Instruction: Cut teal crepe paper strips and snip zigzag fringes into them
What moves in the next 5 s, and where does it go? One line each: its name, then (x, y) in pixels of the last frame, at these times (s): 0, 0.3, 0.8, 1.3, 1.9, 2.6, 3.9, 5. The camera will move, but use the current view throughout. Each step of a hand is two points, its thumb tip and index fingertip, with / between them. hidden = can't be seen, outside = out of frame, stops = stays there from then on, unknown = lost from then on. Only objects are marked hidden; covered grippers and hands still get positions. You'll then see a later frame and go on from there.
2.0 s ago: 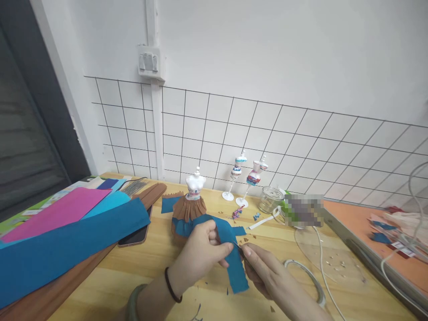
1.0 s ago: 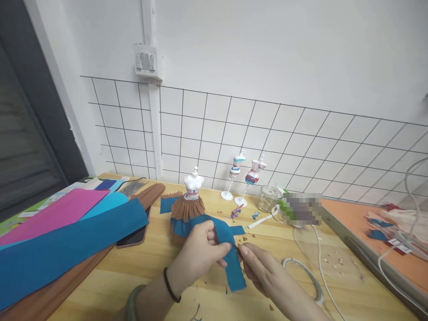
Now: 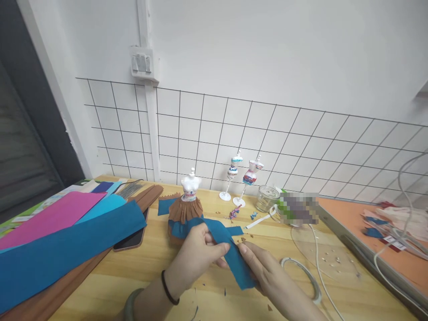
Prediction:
small dark thread snips: (239, 247) (240, 245) (241, 243) (241, 241) (249, 248) (240, 252) (237, 254) (239, 252)
left hand: (234, 247)/(227, 238) (234, 245)/(220, 242) (239, 244)/(233, 243) (238, 244)/(236, 240) (233, 235)/(232, 239) (234, 243)/(227, 236) (233, 251)/(227, 241) (235, 243)/(225, 239)
right hand: (239, 244)/(240, 266) (241, 243)/(238, 262) (242, 242)/(236, 259) (242, 239)/(239, 259) (232, 252)/(242, 262) (242, 243)/(238, 263) (239, 246)/(246, 274) (238, 245)/(248, 270)

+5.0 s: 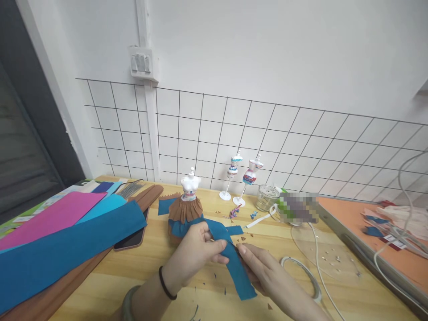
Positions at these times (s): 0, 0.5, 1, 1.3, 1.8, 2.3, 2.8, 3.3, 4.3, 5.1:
narrow teal crepe paper strip: (231, 255) (234, 251) (235, 248) (235, 247) (236, 248) (226, 253) (228, 257) stops
small dark thread snips: (239, 251) (240, 243) (241, 241) (242, 240) (246, 239) (246, 252) (240, 253) (236, 251) stops
left hand: (234, 242)/(225, 238) (239, 242)/(231, 243) (237, 241)/(234, 244) (236, 239)/(231, 249) (235, 239)/(234, 244) (230, 235)/(228, 235) (236, 245)/(230, 236) (235, 249)/(227, 237) (237, 245)/(227, 236) (236, 243)/(228, 235)
right hand: (238, 244)/(247, 269) (241, 240)/(230, 250) (244, 238)/(232, 246) (243, 237)/(234, 251) (247, 232)/(241, 253) (232, 256)/(243, 268) (241, 242)/(245, 270) (239, 244)/(240, 269) stops

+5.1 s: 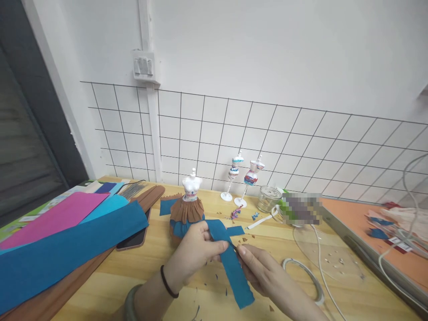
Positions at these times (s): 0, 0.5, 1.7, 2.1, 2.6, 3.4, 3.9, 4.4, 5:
narrow teal crepe paper strip: (230, 259) (234, 249) (230, 249) (226, 254) (227, 259) (226, 256) stops
small dark thread snips: (237, 251) (241, 244) (251, 247) (245, 249) (240, 256) (237, 254) stops
right hand: (237, 244)/(244, 269) (242, 240)/(245, 264) (233, 255)/(244, 262) (245, 237)/(238, 256) (242, 245)/(239, 268) (239, 245)/(240, 271) stops

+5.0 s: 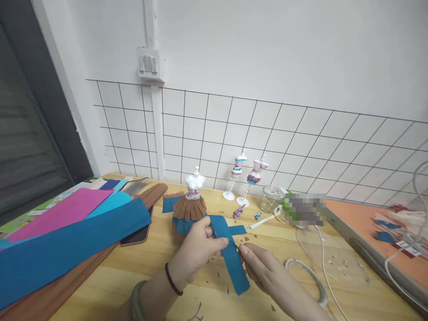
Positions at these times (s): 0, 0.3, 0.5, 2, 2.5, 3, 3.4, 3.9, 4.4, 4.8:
narrow teal crepe paper strip: (230, 252) (230, 252) (230, 252) (231, 251) (233, 249) (237, 246) (237, 245) (233, 243) (232, 250) (231, 251)
small dark thread snips: (239, 251) (239, 250) (239, 249) (241, 248) (241, 244) (243, 242) (244, 241) (246, 238) (242, 247) (241, 248)
right hand: (240, 246)/(245, 269) (241, 246)/(246, 269) (241, 244)/(246, 267) (241, 243)/(249, 269) (242, 239)/(244, 262) (244, 238)/(251, 262) (244, 236)/(247, 259) (248, 233)/(244, 253) (243, 240)/(246, 262) (242, 240)/(244, 264)

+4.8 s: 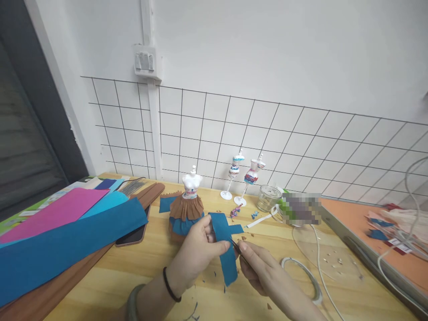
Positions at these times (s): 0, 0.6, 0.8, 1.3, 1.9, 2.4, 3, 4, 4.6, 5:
narrow teal crepe paper strip: (227, 251) (227, 254) (228, 254) (229, 254) (232, 250) (234, 246) (237, 247) (233, 243) (229, 248) (229, 256)
small dark thread snips: (237, 248) (237, 251) (236, 250) (237, 249) (238, 244) (240, 242) (240, 241) (252, 244) (241, 249) (238, 252)
left hand: (234, 246)/(224, 229) (236, 249)/(229, 231) (237, 249)/(231, 230) (238, 247)/(231, 230) (237, 241)/(232, 228) (237, 244)/(226, 224) (238, 243)/(223, 223) (237, 241)/(229, 229) (235, 243)/(229, 225) (238, 252)/(235, 231)
right hand: (238, 240)/(241, 263) (237, 242)/(244, 268) (237, 242)/(245, 268) (237, 243)/(245, 268) (238, 240)/(247, 265) (241, 237)/(240, 262) (243, 237)/(235, 256) (235, 250)/(236, 256) (242, 239)/(247, 265) (240, 243)/(250, 271)

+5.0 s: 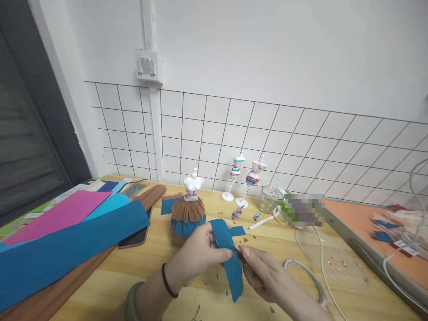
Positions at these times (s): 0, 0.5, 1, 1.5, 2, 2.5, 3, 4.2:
narrow teal crepe paper strip: (231, 258) (231, 259) (230, 261) (230, 261) (230, 262) (231, 255) (232, 255) (238, 253)
small dark thread snips: (240, 254) (239, 254) (238, 255) (238, 256) (238, 257) (240, 253) (239, 249) (242, 243)
left hand: (240, 254)/(237, 233) (240, 255)/(236, 235) (240, 259)/(236, 239) (238, 259)/(234, 234) (237, 259)/(234, 236) (239, 250)/(238, 243) (237, 247)/(235, 236) (240, 243)/(241, 240)
right hand: (241, 245)/(253, 273) (241, 246)/(253, 277) (240, 246)/(252, 277) (240, 248)/(248, 277) (239, 248)/(249, 276) (241, 246)/(247, 273) (240, 241)/(247, 268) (242, 238)/(245, 262)

